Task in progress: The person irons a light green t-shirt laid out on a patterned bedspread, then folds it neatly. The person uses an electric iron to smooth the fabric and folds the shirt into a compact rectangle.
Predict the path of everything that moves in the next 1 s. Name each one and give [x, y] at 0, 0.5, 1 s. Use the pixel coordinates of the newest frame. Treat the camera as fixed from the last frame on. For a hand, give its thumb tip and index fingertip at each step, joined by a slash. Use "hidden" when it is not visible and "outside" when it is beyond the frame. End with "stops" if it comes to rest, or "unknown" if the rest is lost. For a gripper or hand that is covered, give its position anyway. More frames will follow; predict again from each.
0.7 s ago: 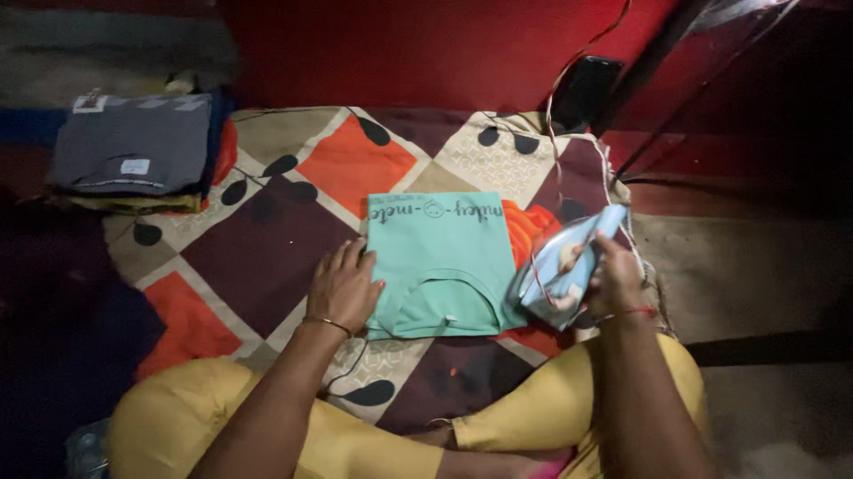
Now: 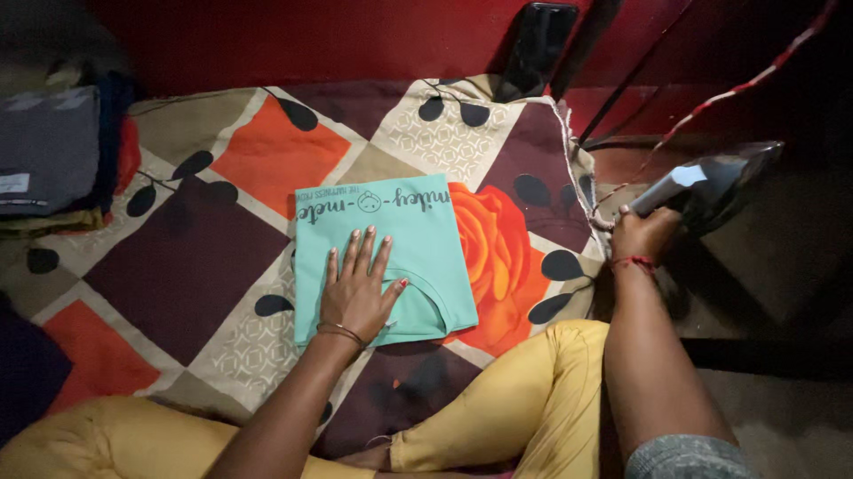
light blue electric iron: [706, 189] [690, 200] [674, 210]
left hand: [403, 282]/[386, 237] [371, 266]/[353, 241] [337, 262]/[319, 266]
right hand: [622, 208]/[640, 216] [609, 218]/[631, 224] [549, 223]/[552, 219]

